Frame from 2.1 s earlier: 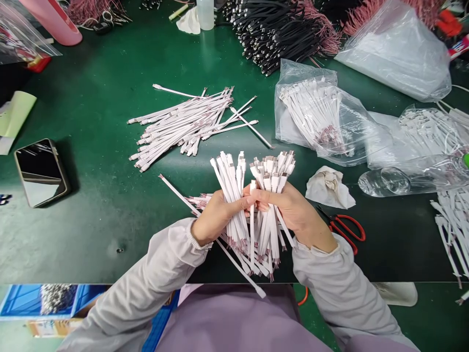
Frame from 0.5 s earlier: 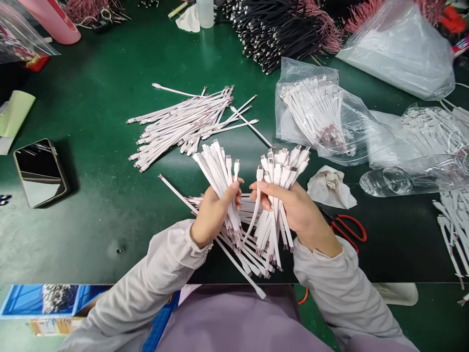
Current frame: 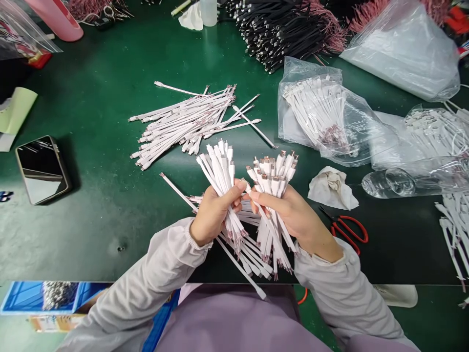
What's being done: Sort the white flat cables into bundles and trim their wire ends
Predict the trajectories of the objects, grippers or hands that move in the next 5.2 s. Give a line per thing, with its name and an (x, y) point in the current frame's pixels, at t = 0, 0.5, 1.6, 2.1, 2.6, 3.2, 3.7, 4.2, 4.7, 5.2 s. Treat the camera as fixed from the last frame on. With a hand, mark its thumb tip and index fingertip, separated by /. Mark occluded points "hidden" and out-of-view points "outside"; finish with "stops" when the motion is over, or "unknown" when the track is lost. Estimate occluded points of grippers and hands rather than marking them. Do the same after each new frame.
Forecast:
thick bundle of white flat cables: (272, 200) (277, 198) (283, 196) (282, 195) (284, 195) (280, 196) (278, 198) stops
thin bundle of white flat cables: (226, 189) (231, 187) (240, 190) (239, 189) (238, 187) (234, 184) (233, 182) (235, 183) (233, 190) (234, 189)
left hand: (249, 182)/(242, 191) (251, 187)/(252, 182) (267, 201)/(258, 219) (256, 189)/(261, 194) (255, 190)/(259, 200) (254, 188)/(251, 205) (252, 188)/(249, 202) (256, 188)/(251, 199) (253, 184)/(254, 188) (249, 186)/(251, 196)
right hand: (250, 194)/(260, 210) (260, 182)/(259, 186) (272, 173)/(267, 176) (267, 176)/(268, 174) (268, 175)/(267, 174) (259, 183)/(269, 191) (257, 182)/(261, 188) (259, 186)/(266, 193) (255, 183)/(261, 185) (258, 179)/(258, 179)

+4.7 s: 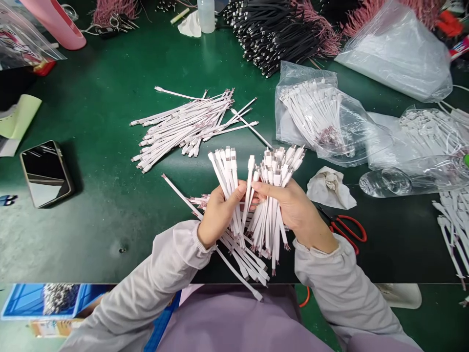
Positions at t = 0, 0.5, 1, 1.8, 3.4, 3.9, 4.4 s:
thick bundle of white flat cables: (273, 198) (273, 198) (269, 200) (277, 197) (366, 158) (344, 130) (325, 105)
thin bundle of white flat cables: (232, 191) (233, 190) (230, 192) (234, 190) (399, 48) (453, 70) (256, 268)
left hand: (251, 185)/(252, 188) (247, 187)/(249, 196) (257, 192)/(247, 186) (248, 186)/(247, 191) (376, 85)/(381, 78) (405, 111)/(405, 103) (252, 294)/(234, 291)
right hand: (253, 183)/(259, 186) (256, 180)/(256, 180) (254, 187)/(252, 185) (256, 181)/(263, 183) (345, 142)/(335, 128) unknown

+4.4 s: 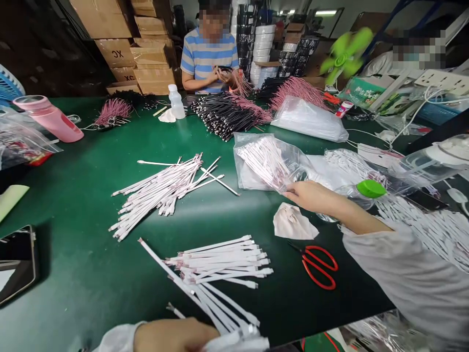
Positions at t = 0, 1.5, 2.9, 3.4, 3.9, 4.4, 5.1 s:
thin bundle of white flat cables: (231, 341) (228, 308) (230, 272) (231, 279) (232, 283) (231, 287) (220, 293)
left hand: outside (246, 302)/(243, 313) (236, 261)/(238, 271) (234, 261)/(248, 273) (232, 258)/(250, 274) (234, 262)/(248, 275) (237, 265)/(240, 263)
right hand: (283, 190)/(284, 191) (232, 258)/(220, 240) (233, 241)/(237, 246) (228, 244)/(233, 256) (229, 246)/(234, 256) (227, 250)/(231, 257) (294, 205)/(305, 222)

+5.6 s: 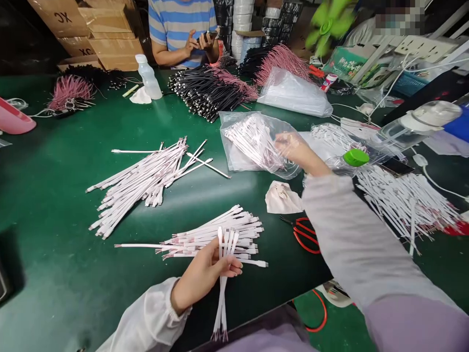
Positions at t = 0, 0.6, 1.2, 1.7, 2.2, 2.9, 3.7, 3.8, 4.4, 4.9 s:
thin bundle of white flat cables: (224, 276) (233, 271) (241, 276) (238, 276) (237, 277) (235, 283) (234, 283) (234, 282) (234, 282) (238, 279)
crumpled white cloth: (283, 198) (314, 206) (377, 164) (349, 201) (321, 217) (267, 249) (269, 251) (268, 245) (270, 249) (275, 254)
clear bottle with green cap: (339, 166) (339, 166) (339, 166) (365, 171) (345, 172) (316, 174) stops
left hand: (240, 253)/(237, 248) (251, 242)/(245, 250) (261, 251)/(259, 256) (256, 246)/(257, 253) (256, 243)/(259, 255) (261, 247)/(258, 260) (259, 249)/(260, 265) (259, 249)/(261, 264) (261, 249)/(260, 267) (261, 251)/(258, 268)

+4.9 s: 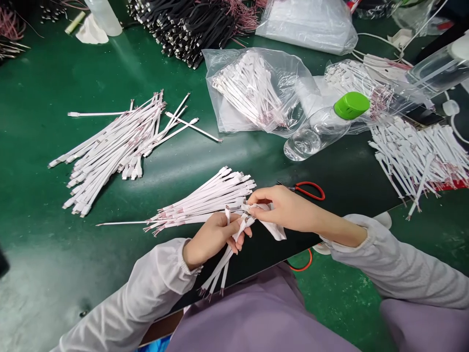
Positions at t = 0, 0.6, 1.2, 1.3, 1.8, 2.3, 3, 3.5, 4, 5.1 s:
crumpled white cloth: (269, 222) (269, 223) (256, 224) (255, 216) (276, 219) (261, 228) (266, 221) (264, 231) (272, 222) (258, 220)
left hand: (253, 220)/(250, 236) (255, 221)/(250, 237) (257, 220)/(253, 236) (257, 218)/(253, 232) (257, 219)/(249, 224) (257, 226)/(249, 232) (256, 228)/(256, 230) (258, 228)/(252, 234) (258, 218)/(253, 226) (259, 224)/(258, 232)
right hand: (250, 211)/(252, 216) (250, 212)/(254, 217) (248, 211)/(250, 217) (251, 201)/(252, 206) (265, 202)/(267, 205) (254, 211)/(257, 215) (256, 206)/(259, 211) (254, 217)/(257, 222) (261, 206)/(262, 211) (247, 212)/(247, 213)

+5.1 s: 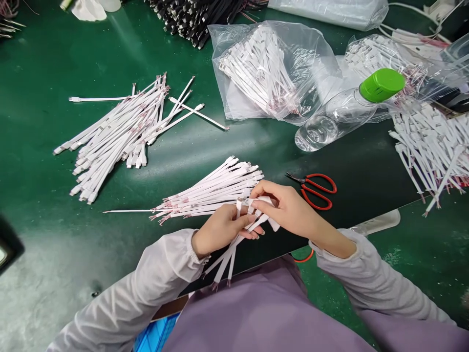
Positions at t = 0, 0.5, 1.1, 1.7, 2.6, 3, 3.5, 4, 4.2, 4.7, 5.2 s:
thin bundle of white flat cables: (236, 241) (238, 236) (240, 237) (239, 239) (240, 237) (249, 236) (250, 231) (252, 234) (262, 227) (266, 223) (267, 225)
crumpled white cloth: (266, 211) (279, 199) (281, 198) (260, 190) (326, 185) stops
handful of white flat cables: (205, 191) (205, 191) (205, 191) (205, 191) (205, 191) (205, 191) (205, 191) (205, 191) (205, 191) (200, 193) (153, 115)
left hand: (266, 216)/(264, 224) (264, 213)/(262, 217) (262, 212)/(261, 217) (258, 205)/(257, 221) (258, 208)/(259, 220) (267, 226)/(273, 228) (268, 218)/(271, 224) (267, 219)/(274, 227) (261, 238)/(264, 245) (216, 204)/(214, 206) (166, 174)/(159, 167)
right hand: (255, 203)/(254, 204) (270, 184)/(268, 180) (274, 189)/(271, 187) (259, 184)/(251, 187) (331, 173)/(333, 160) (253, 214)/(249, 218) (253, 203)/(244, 200) (252, 202)/(240, 196) (260, 203)/(252, 205) (266, 200)/(257, 193) (266, 201)/(257, 196)

